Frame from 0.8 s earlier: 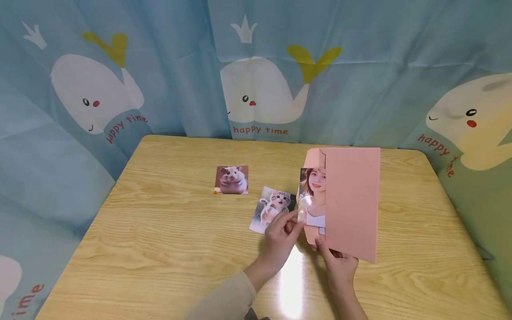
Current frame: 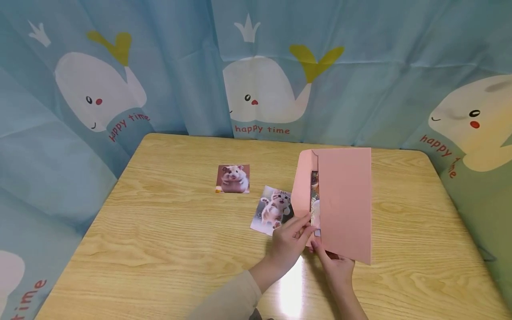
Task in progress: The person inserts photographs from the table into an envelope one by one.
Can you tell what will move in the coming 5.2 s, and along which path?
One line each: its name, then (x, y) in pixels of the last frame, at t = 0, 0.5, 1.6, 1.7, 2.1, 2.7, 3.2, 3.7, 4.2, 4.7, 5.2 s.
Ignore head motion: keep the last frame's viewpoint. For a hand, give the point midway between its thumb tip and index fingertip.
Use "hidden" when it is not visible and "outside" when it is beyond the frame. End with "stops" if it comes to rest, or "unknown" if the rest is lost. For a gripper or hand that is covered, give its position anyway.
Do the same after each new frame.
woman portrait photo: (315, 199) (320, 198) (313, 200) (315, 200) (322, 199) (321, 199) (325, 199) stops
kitten photo: (273, 211) (273, 211) (273, 211) (273, 211) (273, 211) (273, 211) (277, 212) (276, 212) (276, 212) (277, 212) (279, 220)
left hand: (315, 223) (320, 221) (314, 208) (313, 208) (308, 213) (285, 208) (263, 203) (261, 211) (258, 217) (258, 224) (255, 233)

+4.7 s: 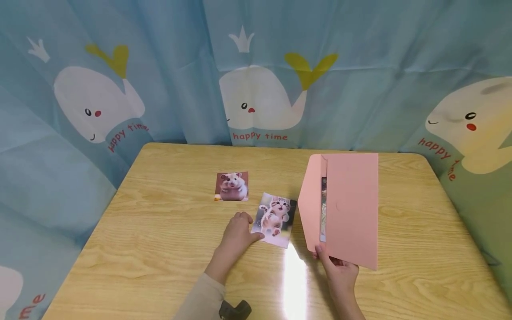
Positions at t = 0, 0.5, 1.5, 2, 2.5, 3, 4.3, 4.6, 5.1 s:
kitten photo: (274, 220) (276, 227) (261, 192) (267, 193) (293, 210) (298, 213) (304, 210) (308, 207) (309, 205)
left hand: (257, 231) (254, 240) (251, 217) (259, 221) (280, 236) (285, 238) (292, 232) (294, 231) (297, 229)

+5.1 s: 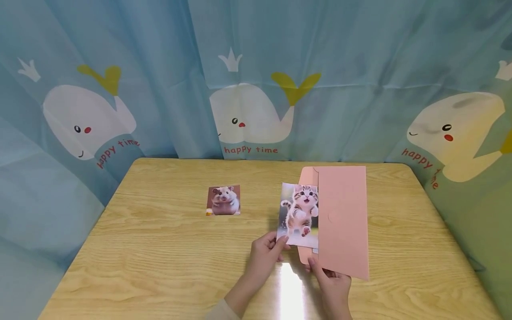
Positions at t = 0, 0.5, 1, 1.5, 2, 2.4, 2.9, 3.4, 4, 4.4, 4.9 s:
kitten photo: (300, 215) (302, 216) (304, 217) (303, 218) (304, 216) (306, 216) (306, 216) (307, 216) (309, 215) stops
left hand: (289, 240) (295, 243) (297, 243) (289, 241) (292, 241) (296, 242) (299, 241) (303, 242) (305, 234) (310, 235) (311, 236)

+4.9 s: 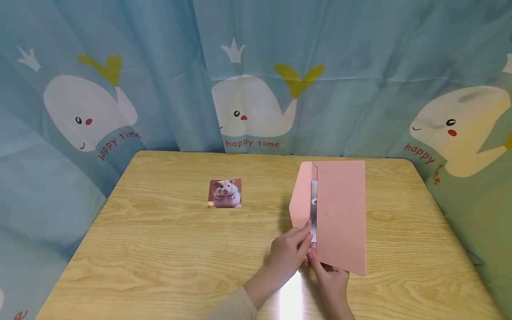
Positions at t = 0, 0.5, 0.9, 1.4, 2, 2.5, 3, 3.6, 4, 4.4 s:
pink envelope: (335, 216) (340, 217) (337, 215) (337, 214) (337, 214) (335, 215) (334, 214) (338, 213) (354, 200) (356, 193)
kitten photo: (314, 211) (318, 211) (316, 210) (316, 210) (316, 211) (313, 211) (313, 211) (317, 209) (332, 196) (333, 190)
left hand: (313, 230) (316, 230) (315, 235) (318, 252) (295, 255) (270, 243) (233, 233) (215, 202) (216, 194) (209, 194)
right hand: (313, 251) (316, 249) (316, 248) (317, 250) (315, 249) (313, 250) (313, 251) (315, 248) (328, 233) (327, 225)

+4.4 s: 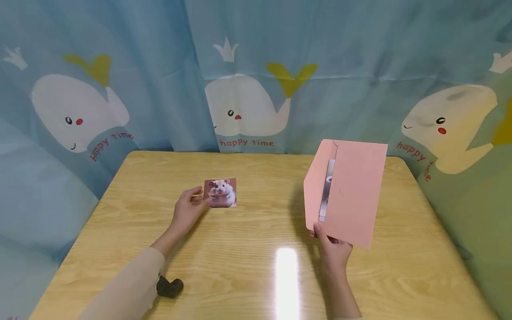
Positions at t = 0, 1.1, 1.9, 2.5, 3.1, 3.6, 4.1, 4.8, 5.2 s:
pink envelope: (350, 192) (336, 196) (336, 196) (334, 196) stops
kitten photo: (327, 188) (316, 193) (316, 193) (314, 194) stops
hamster photo: (220, 193) (219, 194) (219, 190) (220, 191) (218, 191) (215, 188) (220, 187) (246, 188) (254, 189)
left hand: (204, 194) (204, 201) (205, 199) (205, 200) (202, 203) (202, 201) (206, 202) (232, 205) (244, 208)
right hand: (321, 223) (313, 228) stops

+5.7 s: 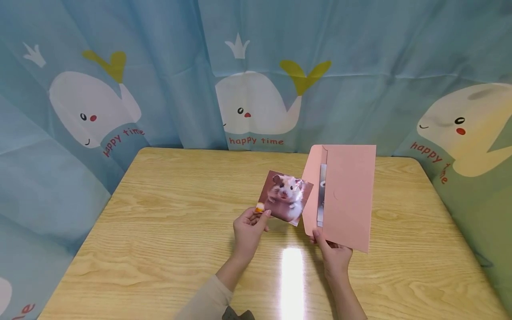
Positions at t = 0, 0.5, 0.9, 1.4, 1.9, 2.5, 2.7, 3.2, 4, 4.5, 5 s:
kitten photo: (322, 193) (320, 195) (319, 200) (319, 203) (317, 173) (320, 169) (315, 169) (313, 216) (318, 169) stops
hamster photo: (284, 198) (292, 202) (295, 203) (297, 201) (298, 197) (304, 192) (301, 191) (301, 186) (309, 195) stops
left hand: (269, 212) (277, 216) (279, 218) (282, 216) (284, 214) (293, 209) (290, 206) (292, 203) (309, 213) (294, 203) (299, 205)

